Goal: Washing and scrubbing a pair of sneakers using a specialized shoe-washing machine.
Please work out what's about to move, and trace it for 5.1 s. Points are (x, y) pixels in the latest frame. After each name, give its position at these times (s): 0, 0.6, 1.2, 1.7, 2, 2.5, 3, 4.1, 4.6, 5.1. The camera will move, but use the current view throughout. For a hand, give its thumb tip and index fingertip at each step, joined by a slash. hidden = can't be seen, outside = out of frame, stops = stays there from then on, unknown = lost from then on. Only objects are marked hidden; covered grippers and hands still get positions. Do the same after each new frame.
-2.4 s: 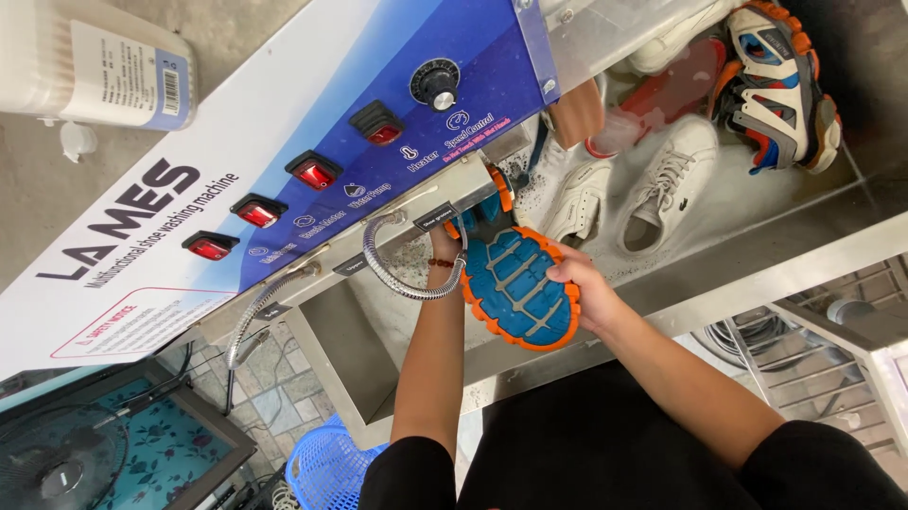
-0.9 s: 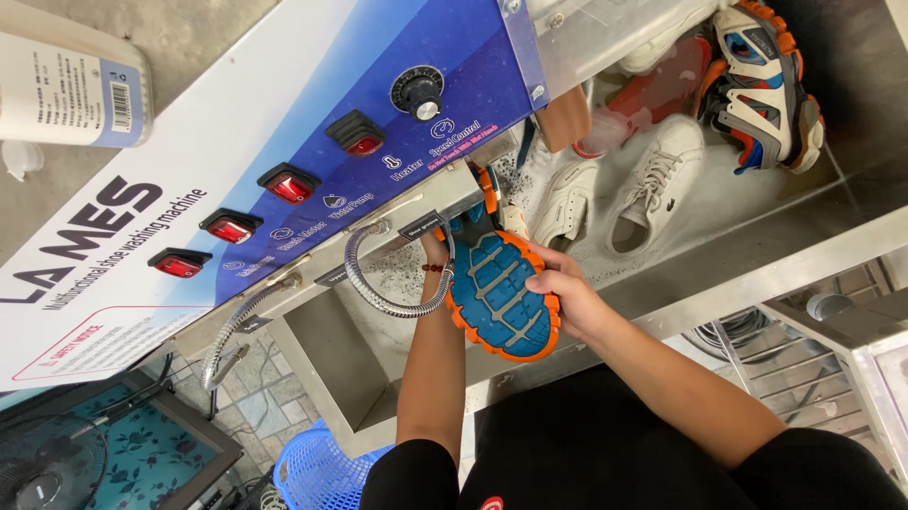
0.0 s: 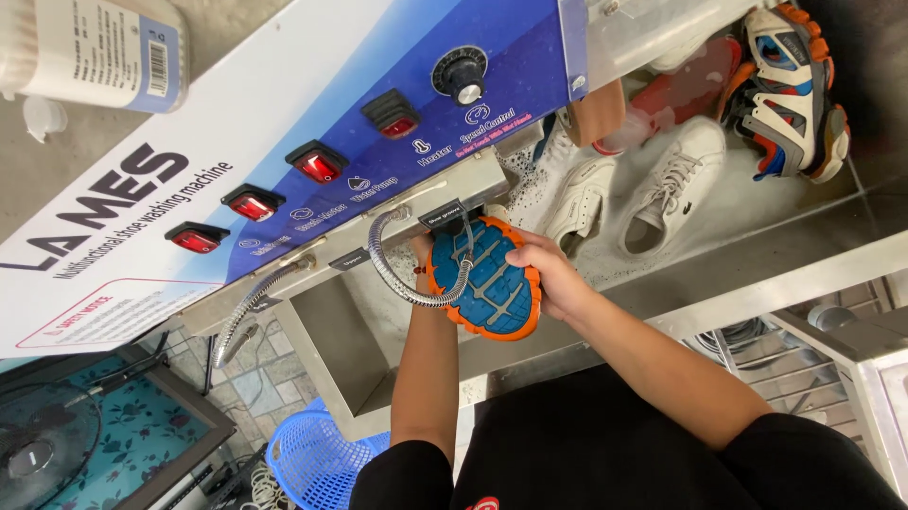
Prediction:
orange, blue and white sneaker: (478, 266) (505, 277) (540, 255) (525, 264) (526, 271) (454, 300) (371, 331) (347, 320) (350, 306) (297, 329)
left hand: (429, 210)/(438, 199) (422, 218)/(435, 205) (439, 216)/(447, 205) (425, 219)/(443, 207) (432, 239)/(436, 223) (363, 302)/(370, 274) (282, 312)/(293, 285) (297, 262)/(313, 264) (334, 245)/(343, 240) (288, 274)/(301, 270)
right hand: (514, 257)/(484, 235) (547, 286)/(516, 252) (602, 256)/(559, 234) (580, 259)/(553, 244) (589, 279)/(553, 251) (507, 292)/(493, 264) (409, 330)/(407, 308) (355, 334)/(353, 324) (315, 322)/(320, 310) (262, 344)/(276, 329)

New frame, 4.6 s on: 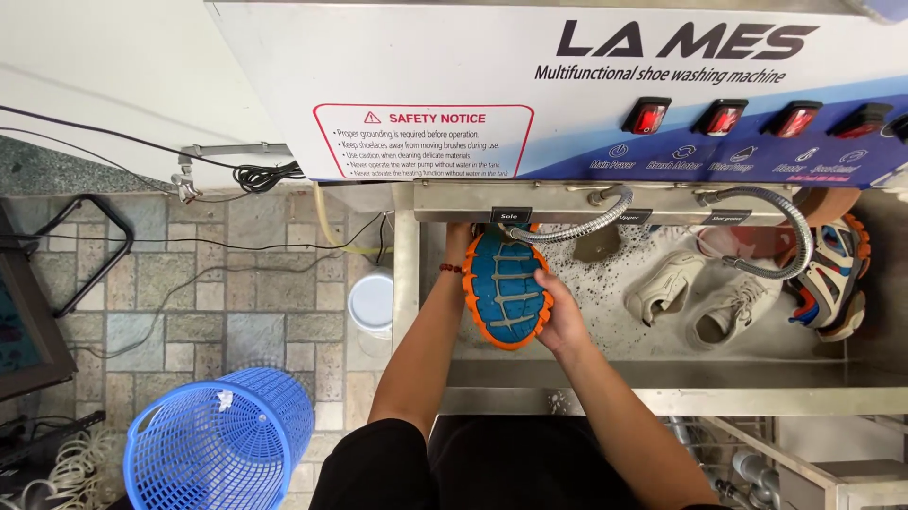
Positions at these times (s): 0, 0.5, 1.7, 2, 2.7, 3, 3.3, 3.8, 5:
orange, blue and white sneaker: (505, 276) (488, 273) (531, 308) (521, 303) (496, 309) (509, 306) (520, 307) (520, 302) (535, 287)
left hand: (479, 213)/(482, 214) (469, 216)/(476, 219) (510, 264)/(495, 229) (509, 244)/(497, 215) (468, 252)/(476, 233) (472, 243)/(477, 216) (474, 248)/(473, 214) (468, 248)/(457, 215) (487, 252)/(471, 227)
right hand: (538, 273)/(517, 264) (523, 268)/(508, 261) (566, 345)/(548, 311) (539, 331)/(536, 299) (495, 346)/(511, 308) (510, 337)/(523, 296) (525, 334)/(534, 296) (537, 331)/(539, 291) (588, 303)/(600, 289)

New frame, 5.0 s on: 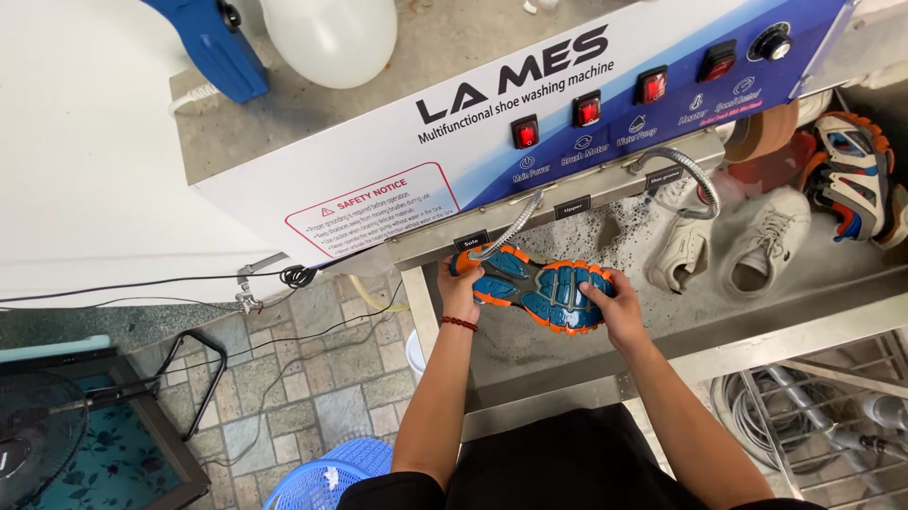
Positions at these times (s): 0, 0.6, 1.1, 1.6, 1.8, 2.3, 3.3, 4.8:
orange, blue and white sneaker: (533, 288) (524, 275) (527, 282) (534, 296) (530, 300) (519, 308) (498, 274) (502, 295)
left hand: (482, 271)/(462, 255) (461, 271)/(446, 260) (441, 252)/(446, 245) (449, 244)/(464, 238) (451, 245)/(464, 241) (447, 251)/(458, 245) (452, 252)/(464, 249) (467, 270)/(478, 278)
right hand: (584, 286)/(595, 270) (570, 262)/(584, 246) (569, 277)/(572, 268) (575, 302)/(570, 284) (559, 303)/(553, 291) (554, 332)/(548, 307) (510, 265)/(508, 251) (490, 285)/(501, 259)

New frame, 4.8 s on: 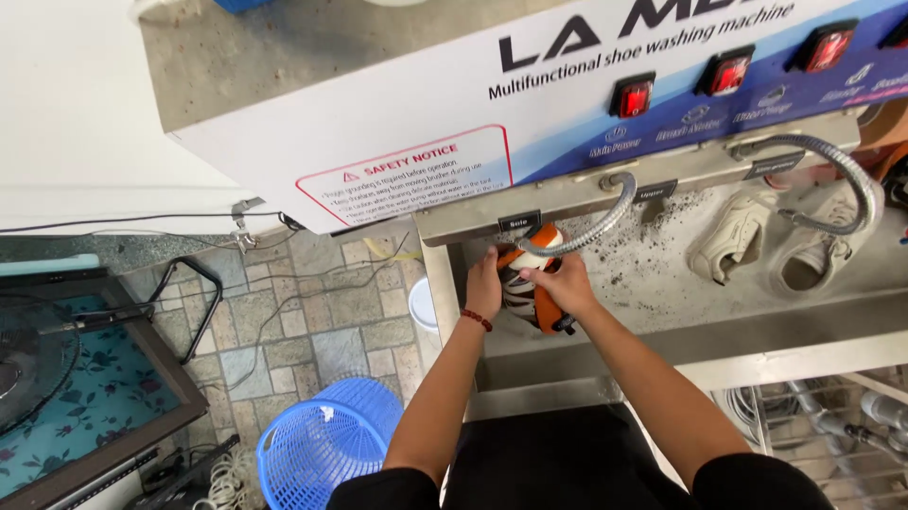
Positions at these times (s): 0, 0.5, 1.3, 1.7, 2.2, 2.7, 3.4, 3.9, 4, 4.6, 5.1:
orange, blue and white sneaker: (532, 283) (535, 292) (533, 283) (532, 296) (536, 296) (541, 297) (533, 315) (530, 299) (534, 297) (542, 299) (541, 302)
left hand: (495, 250)/(504, 258) (507, 252)/(503, 256) (500, 260)/(502, 244) (502, 252)/(506, 251) (504, 255)/(502, 243) (507, 258)/(502, 240) (502, 275)/(509, 263) (523, 233)/(517, 232) (524, 231)/(520, 227) (523, 233)/(516, 222) (533, 234)/(522, 227)
right hand: (522, 273)/(536, 242) (512, 261)/(540, 234) (509, 271)/(531, 242) (511, 261)/(530, 240) (518, 259)/(532, 244) (516, 267)/(527, 240) (527, 292)/(550, 246) (518, 242)/(531, 225) (518, 241)/(534, 221) (520, 245)/(545, 254) (521, 243)/(538, 248)

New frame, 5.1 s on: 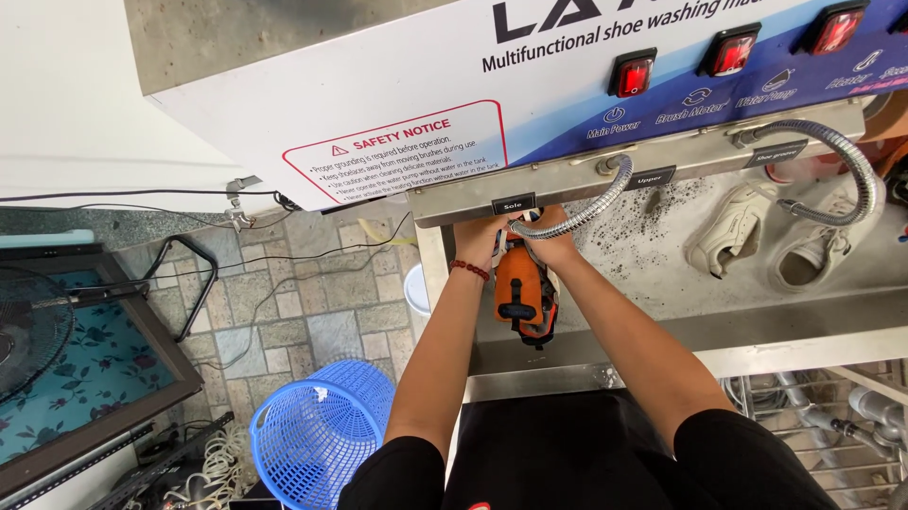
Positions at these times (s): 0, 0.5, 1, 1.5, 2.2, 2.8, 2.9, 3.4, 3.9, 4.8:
orange, blue and white sneaker: (524, 286) (529, 285) (527, 281) (526, 284) (534, 280) (544, 295) (537, 287) (531, 269) (524, 276) (526, 280)
left hand: (518, 215)/(507, 207) (518, 206)/(502, 193) (513, 216)/(504, 201) (518, 214)/(509, 207) (541, 269)/(527, 244) (537, 286)/(539, 270) (526, 265)/(526, 247) (492, 221)/(488, 212) (481, 216)/(490, 216) (513, 239)/(503, 214)
right hand: (506, 224)/(524, 230) (510, 218)/(516, 206) (506, 226)/(520, 219) (504, 227)/(526, 226) (525, 265)/(553, 235) (531, 290)/(567, 255) (523, 276)/(555, 238) (511, 211)/(505, 216) (518, 208)/(502, 199) (530, 207)/(522, 197)

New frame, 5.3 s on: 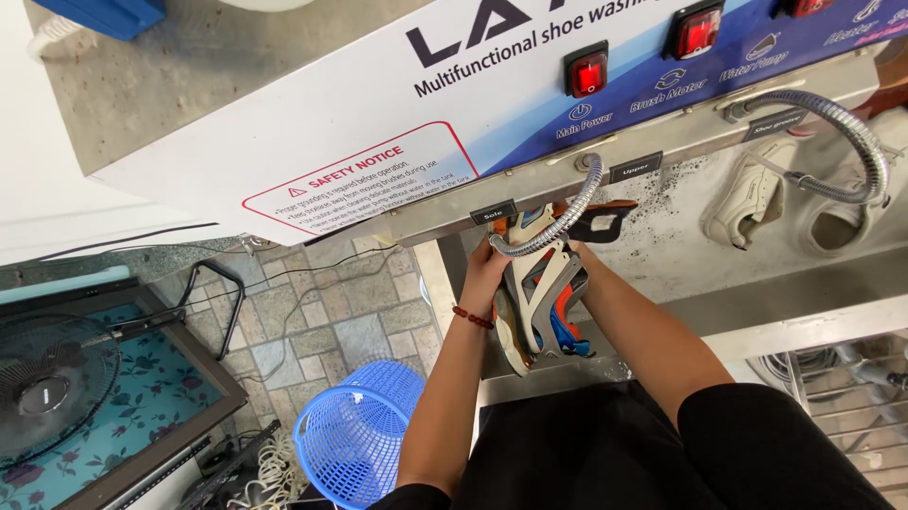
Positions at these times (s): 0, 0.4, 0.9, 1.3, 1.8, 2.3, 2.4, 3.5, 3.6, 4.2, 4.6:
orange, blue and white sneaker: (539, 283) (541, 294) (537, 305) (517, 290) (509, 288) (506, 271) (505, 291) (510, 290) (509, 285) (520, 307) (513, 324)
left hand: (514, 250)/(516, 234) (535, 276)/(524, 238) (526, 292)/(509, 249) (495, 243)/(495, 217) (487, 237)/(485, 207) (488, 233)/(496, 216) (481, 238)/(485, 213) (482, 245)/(493, 223) (481, 249)/(493, 226) (485, 298)/(486, 242) (479, 327)/(479, 262)
right hand: (548, 191)/(533, 186) (588, 198)/(550, 203) (583, 313)/(573, 323) (513, 305)/(509, 287) (508, 292)/(503, 277) (514, 252)/(505, 252) (515, 279)/(507, 271) (515, 273)/(510, 271) (515, 269)/(513, 270) (524, 332)/(525, 308) (516, 361)/(516, 339)

